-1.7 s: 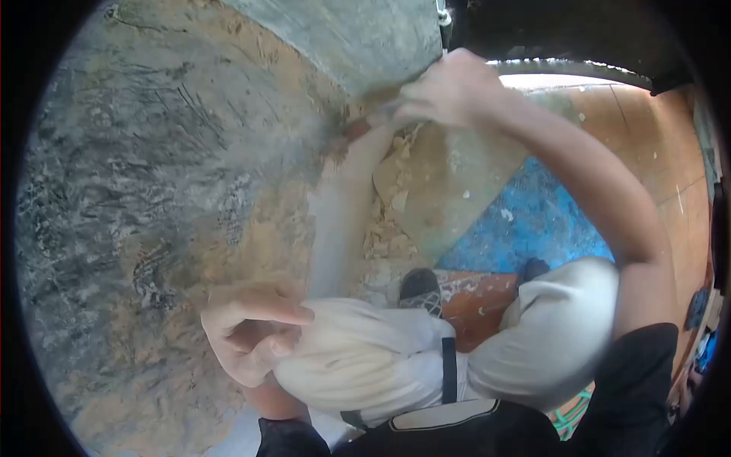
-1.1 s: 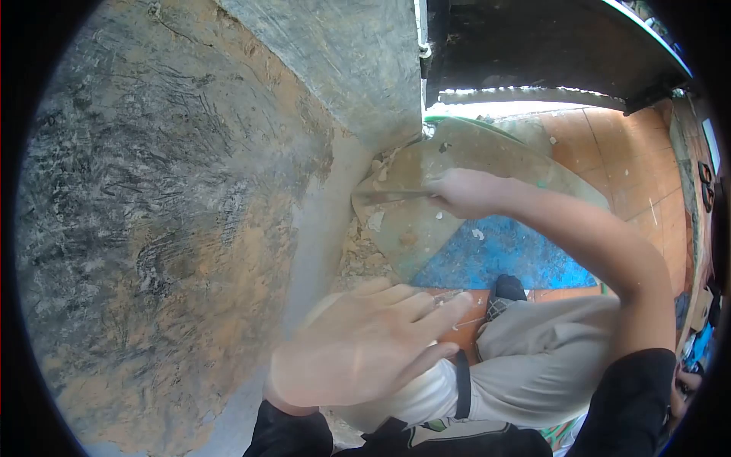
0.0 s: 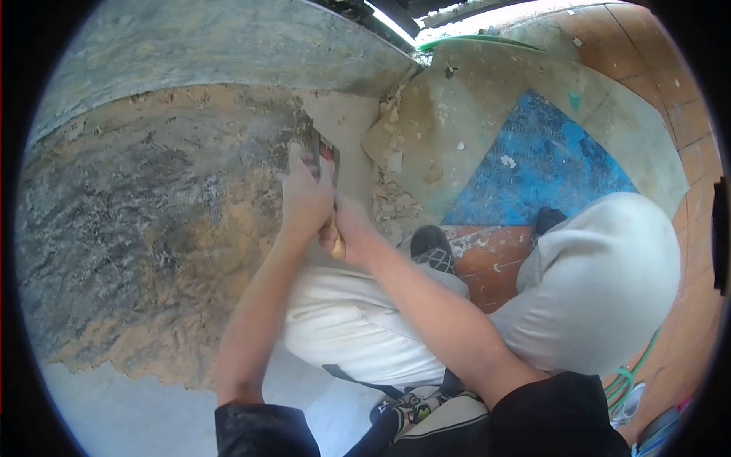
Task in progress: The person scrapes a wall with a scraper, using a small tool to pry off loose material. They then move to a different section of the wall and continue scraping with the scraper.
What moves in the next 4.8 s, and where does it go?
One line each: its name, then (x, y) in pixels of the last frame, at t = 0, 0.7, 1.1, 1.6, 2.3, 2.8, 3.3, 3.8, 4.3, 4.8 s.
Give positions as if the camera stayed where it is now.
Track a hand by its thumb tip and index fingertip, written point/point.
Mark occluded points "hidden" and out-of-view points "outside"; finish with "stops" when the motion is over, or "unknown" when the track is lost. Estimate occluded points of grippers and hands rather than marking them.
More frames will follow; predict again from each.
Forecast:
metal scraper with wooden handle: (330, 192) (330, 167) (330, 174) (326, 169) (328, 160) (332, 156) (328, 159) (328, 173) (334, 163) (336, 161)
left hand: (326, 166)/(317, 169) (323, 133)/(316, 145) (319, 135)/(315, 145) (314, 129)/(308, 145) (310, 111)/(310, 127) (319, 114)/(316, 128) (315, 109)/(311, 124) (321, 125)/(313, 131) (328, 116)/(323, 122) (335, 109)/(329, 117)
right hand: (328, 185)/(323, 205) (321, 182)/(319, 192) (324, 166)/(326, 187) (319, 168)/(321, 190) (321, 153)/(324, 172) (324, 155)/(325, 174) (323, 149)/(325, 167) (326, 159)/(325, 177) (329, 150)/(330, 160) (328, 152)/(331, 153)

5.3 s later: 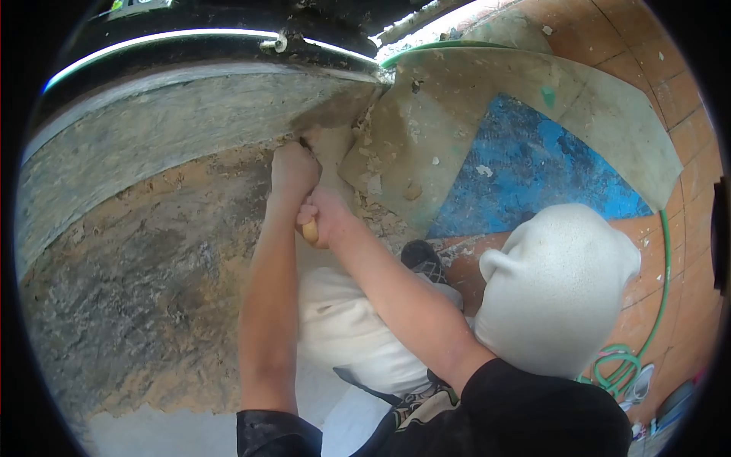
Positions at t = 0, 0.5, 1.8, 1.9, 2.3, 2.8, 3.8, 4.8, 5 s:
metal scraper with wooden handle: (310, 194) (306, 206) (330, 187) (326, 188) (312, 195) (297, 231) (315, 206) stops
left hand: (307, 155)/(302, 160) (300, 155)/(295, 166) (330, 142)/(322, 148) (332, 148)/(324, 154) (313, 154)/(309, 155) (297, 179)/(286, 189) (314, 159)/(310, 165) (320, 159)/(313, 171) (308, 161)/(304, 171)
right hand: (304, 196)/(308, 197) (302, 198)/(300, 202) (325, 174)/(322, 177) (329, 179)/(325, 180) (310, 188)/(305, 188) (296, 225)/(292, 236) (311, 196)/(308, 204) (314, 202)/(310, 215) (318, 208)/(309, 217)

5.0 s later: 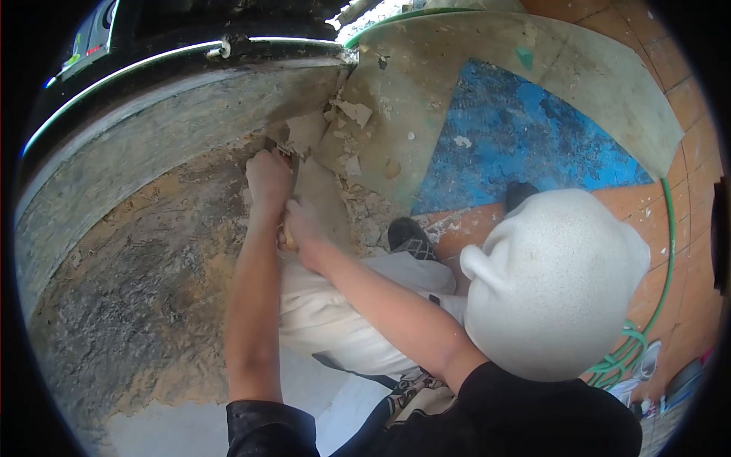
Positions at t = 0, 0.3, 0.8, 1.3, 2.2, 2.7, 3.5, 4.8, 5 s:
metal scraper with wooden handle: (288, 198) (296, 190) (298, 178) (304, 173) (305, 174) (293, 179) (295, 187) (303, 169) (300, 161)
left hand: (277, 153)/(275, 164) (293, 152)/(288, 160) (294, 148)/(290, 155) (296, 142)/(292, 152) (292, 141)/(288, 153) (281, 144)/(278, 156) (281, 153)/(277, 162) (290, 136)/(287, 148) (285, 134)/(284, 132)
right hand: (288, 199)/(280, 209) (291, 196)/(280, 202) (299, 187)/(292, 194) (299, 185)/(295, 197) (304, 181)/(299, 191) (289, 192)/(285, 208) (294, 194)/(290, 207) (304, 162)/(299, 170) (304, 154)/(301, 162)

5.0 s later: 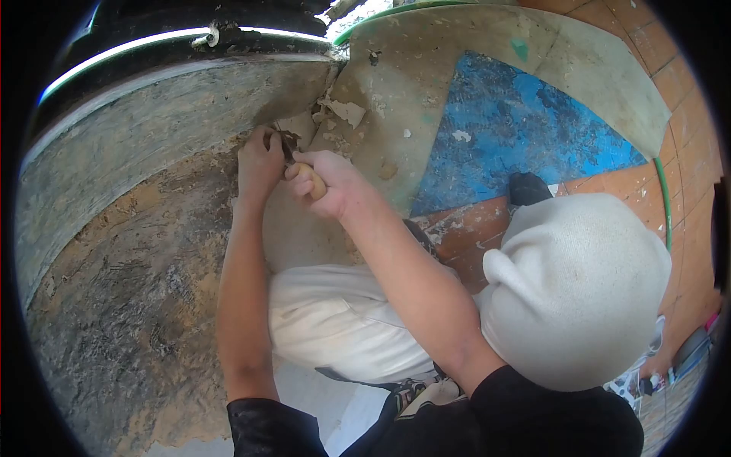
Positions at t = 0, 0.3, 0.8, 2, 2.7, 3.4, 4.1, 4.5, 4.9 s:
metal scraper with wooden handle: (294, 163) (292, 162) (304, 156) (296, 162) (226, 192) (236, 182) (229, 183) (262, 202) (279, 190)
left hand: (276, 134)/(273, 133) (285, 157)/(286, 134) (291, 156)/(291, 144) (297, 173)/(288, 168) (161, 193)/(176, 215) (165, 188)/(179, 213) (147, 225)/(172, 245) (159, 212)/(180, 237) (158, 228)/(182, 246)
right hand: (298, 155)/(296, 163) (291, 155)/(290, 164) (313, 144)/(313, 152) (294, 157)/(293, 151) (236, 150)/(246, 183) (235, 158)/(243, 177) (229, 154)/(236, 175) (260, 183)/(268, 194) (281, 175)/(285, 187)

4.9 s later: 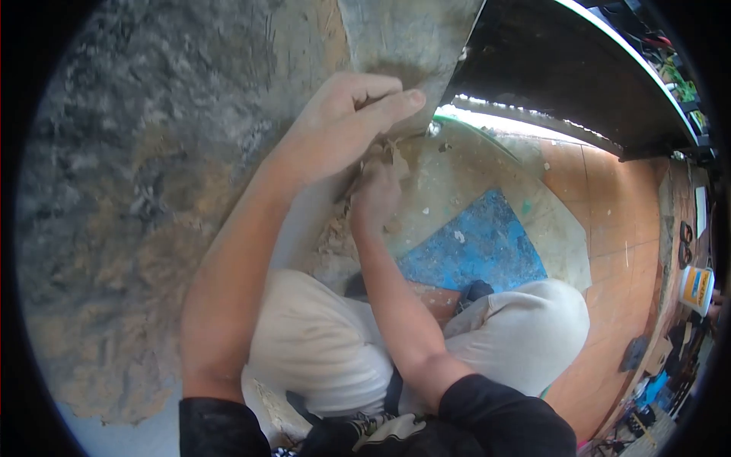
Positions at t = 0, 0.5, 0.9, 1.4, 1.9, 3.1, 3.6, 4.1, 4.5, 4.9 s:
metal scraper with wooden handle: (359, 175) (386, 189) (404, 198) (351, 203) (359, 187) (350, 193) (355, 194) (361, 185) (364, 189) (361, 181)
left hand: (418, 101)/(381, 132) (414, 92)/(377, 127) (386, 188)/(355, 192) (355, 179)/(340, 180) (369, 163)/(359, 155) (348, 171)/(342, 158) (358, 170)/(352, 162) (360, 166)/(352, 161) (366, 167)/(358, 164) (362, 162)/(355, 153)
right hand: (377, 167)/(366, 178) (432, 188)/(422, 177) (434, 216)/(419, 207) (371, 219)/(361, 203) (370, 195)/(362, 182) (371, 193)/(358, 192) (376, 198)/(370, 187) (382, 186)/(377, 183) (384, 194)/(371, 183) (374, 190)/(365, 180)

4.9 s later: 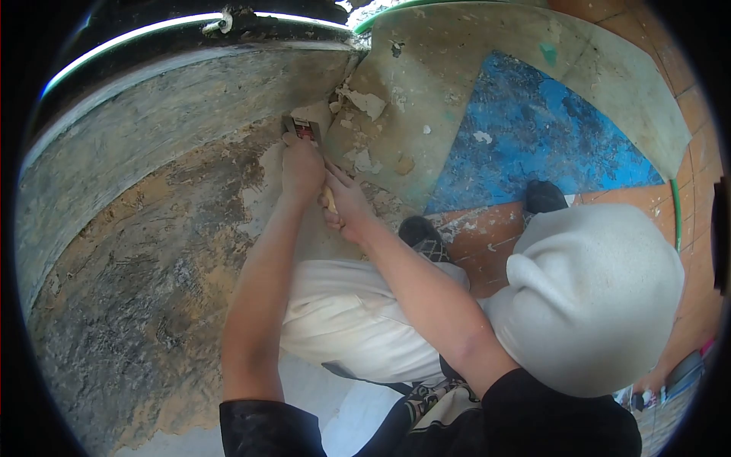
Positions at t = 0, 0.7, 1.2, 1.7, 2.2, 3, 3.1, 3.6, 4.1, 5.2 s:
metal scraper with wooden handle: (319, 167) (317, 167) (315, 169) (310, 170) (312, 168) (319, 181) (318, 183) (327, 157) (322, 172) (322, 164)
left hand: (310, 148)/(299, 146) (313, 144)/(301, 138) (310, 145)/(303, 142) (305, 138)/(294, 139) (306, 141)/(302, 144) (321, 153)/(316, 154) (316, 151)/(313, 154) (325, 127)/(321, 129) (319, 144)/(319, 147) (314, 131)/(305, 141)
right hand: (326, 174)/(322, 162) (324, 169)/(317, 167) (320, 169)/(314, 178) (314, 172)/(309, 174) (316, 170)/(312, 173) (328, 178)/(318, 179) (325, 183)/(314, 180) (336, 157)/(335, 146) (330, 172)/(323, 168) (331, 166)/(335, 158)

